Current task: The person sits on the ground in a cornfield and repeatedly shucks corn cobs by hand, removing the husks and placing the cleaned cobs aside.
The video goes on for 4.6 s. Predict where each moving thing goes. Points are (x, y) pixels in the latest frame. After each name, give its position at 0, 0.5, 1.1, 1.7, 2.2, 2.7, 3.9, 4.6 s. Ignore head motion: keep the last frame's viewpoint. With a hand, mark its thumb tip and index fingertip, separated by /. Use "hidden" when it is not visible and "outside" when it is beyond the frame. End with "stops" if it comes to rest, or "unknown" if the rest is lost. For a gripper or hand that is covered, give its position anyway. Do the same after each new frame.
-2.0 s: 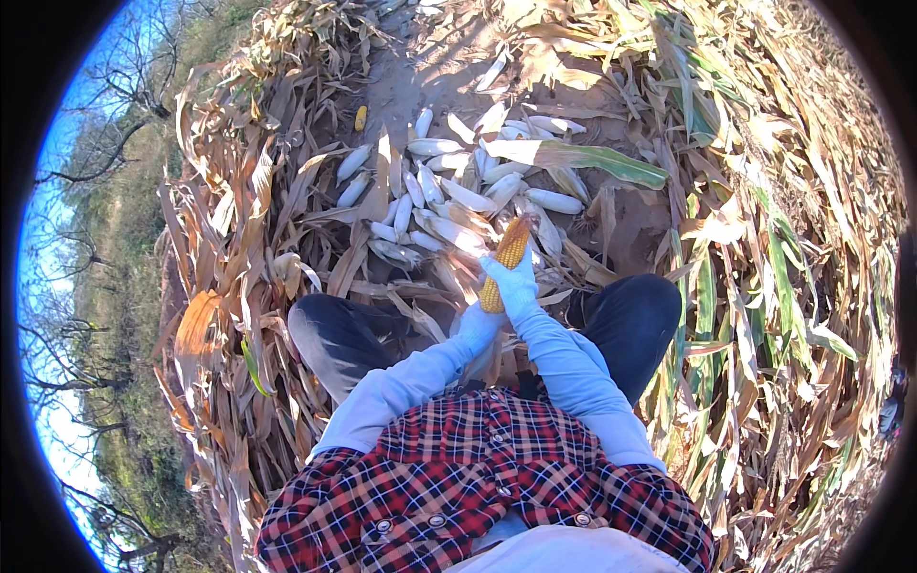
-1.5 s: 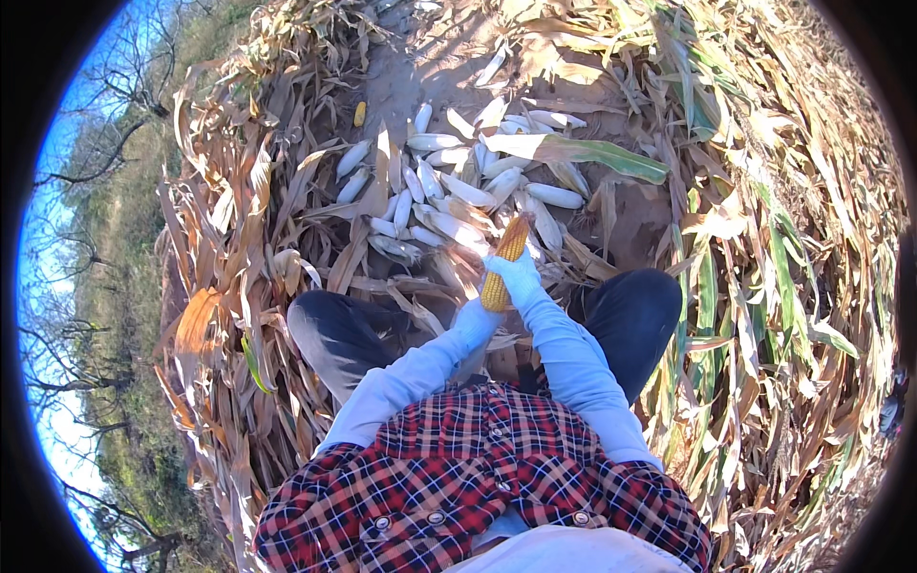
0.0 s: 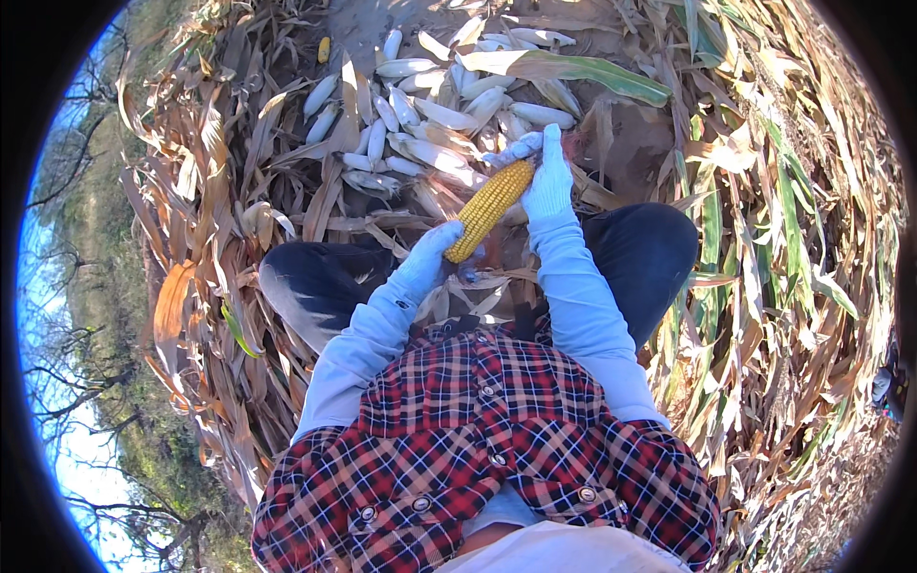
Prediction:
yellow corn cob: (489, 209) (444, 204) (305, 68) stops
large ear of corn: hidden hidden (429, 195) (429, 195) (436, 196) (427, 185) (491, 164) (468, 186)
left hand: (454, 221)/(477, 222) (427, 192)/(439, 203) (474, 221)/(472, 222) (426, 217)/(424, 218) (442, 206)/(426, 216) (446, 207)/(444, 208) (471, 216)/(450, 201) (433, 145)/(436, 131)
right hand: (559, 128)/(535, 142) (485, 226)/(494, 202) (471, 249)/(478, 211) (506, 206)/(512, 189) (487, 225)/(489, 198) (470, 226)/(472, 199) (516, 153)/(481, 152) (506, 161)/(459, 177)

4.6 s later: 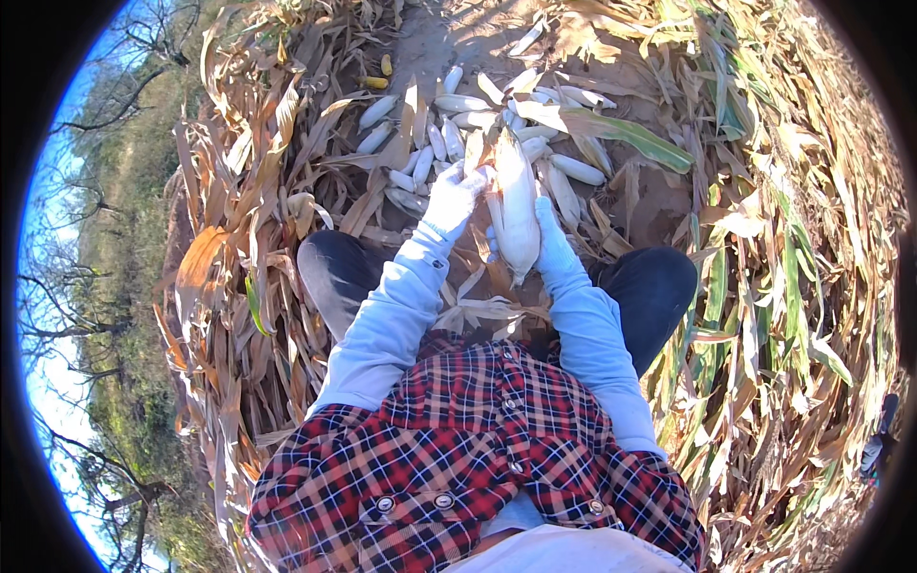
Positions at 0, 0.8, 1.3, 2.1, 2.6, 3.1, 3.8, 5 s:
large ear of corn: (514, 203) (532, 198) (592, 190) (540, 194) (525, 217) (498, 237) (496, 226) (500, 192)
left hand: (485, 170)/(488, 160) (487, 174)/(491, 174) (485, 254)/(473, 255) (516, 252)/(517, 237) (508, 262)/(500, 240) (490, 272)/(487, 254) (499, 268)/(493, 252) (450, 227)/(438, 211)
right hand: (544, 196)/(500, 204) (540, 192)/(526, 185) (600, 183)/(582, 175) (550, 183)/(553, 174) (525, 200)/(527, 190) (482, 231)/(489, 212) (469, 240)/(490, 200) (552, 187)/(536, 181)

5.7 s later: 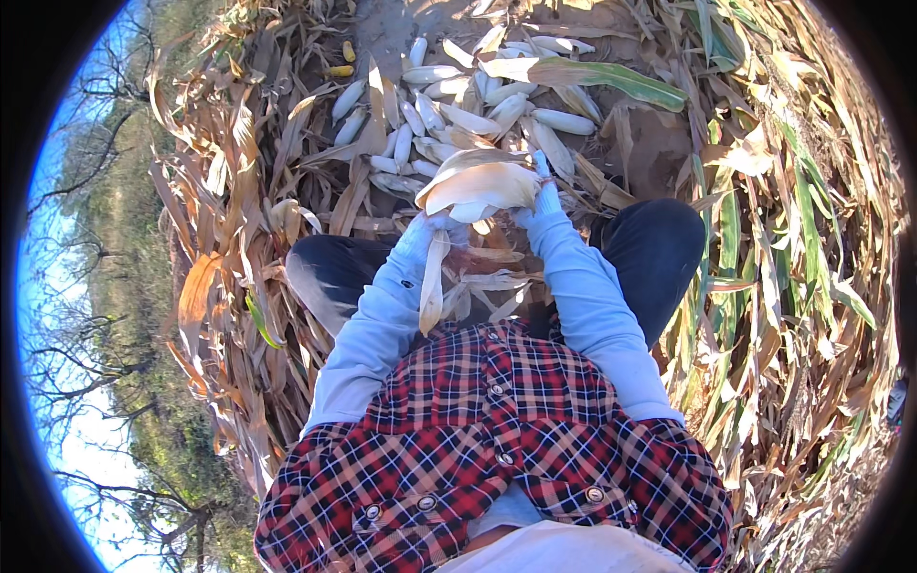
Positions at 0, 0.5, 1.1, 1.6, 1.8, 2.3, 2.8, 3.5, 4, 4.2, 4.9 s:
large ear of corn: (484, 186) (530, 174) (510, 185) (493, 146) (492, 150) (505, 152) (505, 166) (506, 176) (517, 183) (521, 172) (534, 171)
dry corn husk: hidden (283, 167) (310, 384) stops
left hand: (454, 215)/(457, 200) (323, 198)/(331, 192) (357, 218)/(361, 188) (456, 193)/(459, 181) (456, 186)/(470, 176) (484, 200)/(472, 170) (454, 176)/(453, 167) (459, 173)/(455, 158) (454, 163)/(466, 169) (456, 147)/(463, 165) (477, 170)/(494, 174)
right hand: (540, 154)/(507, 160) (564, 150)/(534, 144) (554, 144)/(515, 147) (536, 141)/(502, 145) (512, 148)/(484, 150) (511, 152)/(490, 151) (509, 156)/(496, 149) (517, 154)/(503, 153) (517, 159)/(505, 156) (533, 150)/(517, 145) (527, 156)/(545, 146)

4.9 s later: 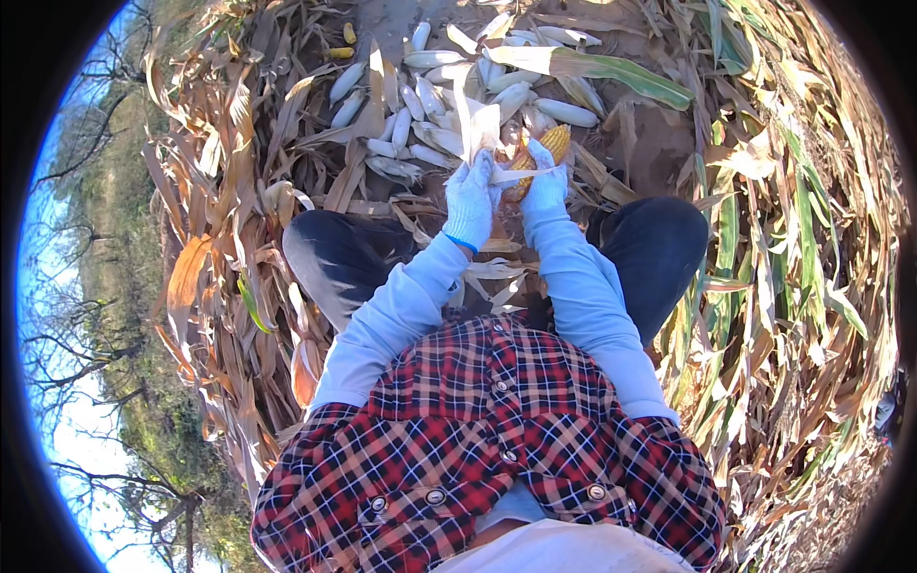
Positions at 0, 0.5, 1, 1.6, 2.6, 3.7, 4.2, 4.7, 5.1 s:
large ear of corn: (536, 160) (540, 145) (512, 173) (457, 145) (483, 162) (354, 55) (344, 36) stops
left hand: (478, 157)/(495, 162) (481, 240)/(470, 223) (496, 189)/(512, 195) (443, 180)/(454, 170) (456, 180)/(456, 170) (361, 74)/(371, 78) (476, 194)/(483, 197) (461, 179)/(480, 189) (414, 159)/(427, 163)
right hand: (529, 145)/(547, 135) (547, 130)/(545, 120) (543, 126)/(523, 119) (492, 169)/(490, 159) (505, 148)/(479, 150) (489, 180)/(489, 171) (482, 217)/(493, 186) (470, 216)/(475, 188) (492, 201)/(503, 197)

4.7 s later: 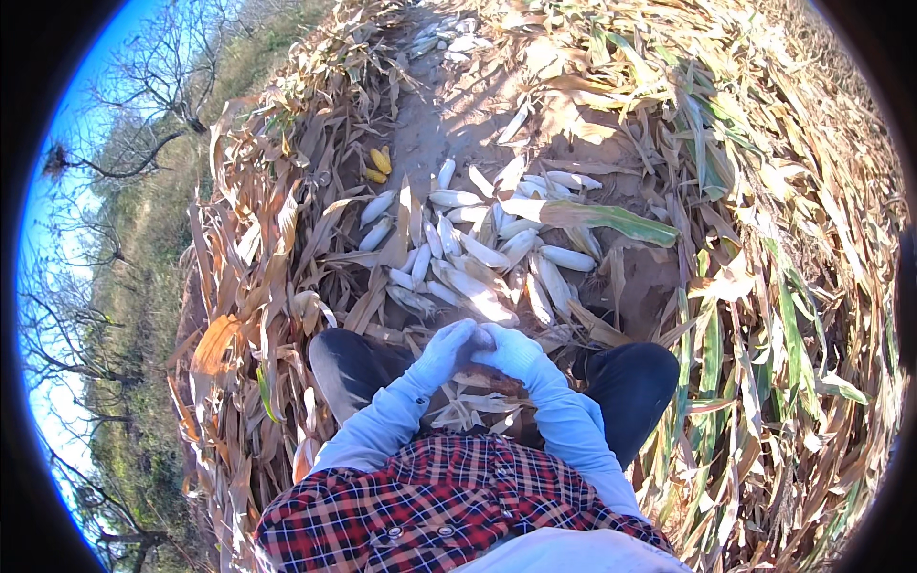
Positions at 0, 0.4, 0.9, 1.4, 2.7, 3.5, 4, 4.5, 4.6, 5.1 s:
ear of corn: (539, 299) (539, 299) (539, 299) (539, 299) (539, 299) (539, 299) (536, 299) (513, 297) (491, 286) (492, 304)
left hand: (467, 324)/(482, 334) (430, 301)/(440, 306) (434, 291)/(454, 298) (438, 279)/(461, 286) (501, 336)/(500, 321) (495, 319)/(490, 318) (550, 314)/(522, 313) (517, 315)/(513, 307) (498, 310)/(493, 298) (484, 291)/(482, 283)
right hand: (473, 356)/(479, 332) (493, 344)/(503, 340) (457, 358)/(469, 354) (468, 339)/(472, 332) (468, 350)/(473, 338) (462, 382)/(472, 379) (471, 399)/(480, 400) (477, 373)/(489, 373) (485, 348)/(498, 345) (500, 308)/(497, 302)

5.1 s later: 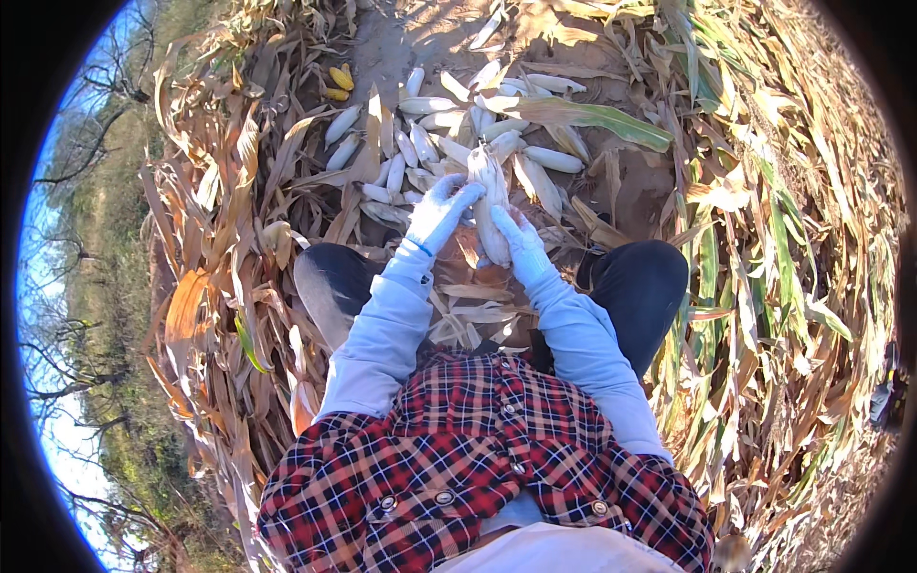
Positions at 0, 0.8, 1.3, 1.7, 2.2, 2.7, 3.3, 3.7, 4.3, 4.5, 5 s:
ear of corn: (490, 205) (529, 188) (506, 176) (466, 205) (490, 199) (531, 199) (474, 211) (459, 238) (463, 232) (463, 231) (473, 236)
left hand: (479, 191)/(473, 184) (479, 243)/(480, 245) (442, 205)/(437, 199) (479, 186)/(467, 180) (474, 191)/(473, 180) (415, 193)/(425, 192) (426, 191)/(425, 186) (449, 196)/(441, 187) (453, 168)/(451, 174) (437, 159)/(447, 166) (385, 153)/(406, 138)
right hand: (498, 210)/(491, 204) (531, 183)/(522, 180) (491, 205)/(515, 180) (481, 219)/(488, 193) (487, 208)/(483, 199) (537, 183)/(536, 180) (483, 226)/(480, 199) (456, 267)/(468, 246) (461, 270)/(479, 250) (460, 266)/(473, 247) (470, 242)/(454, 241)

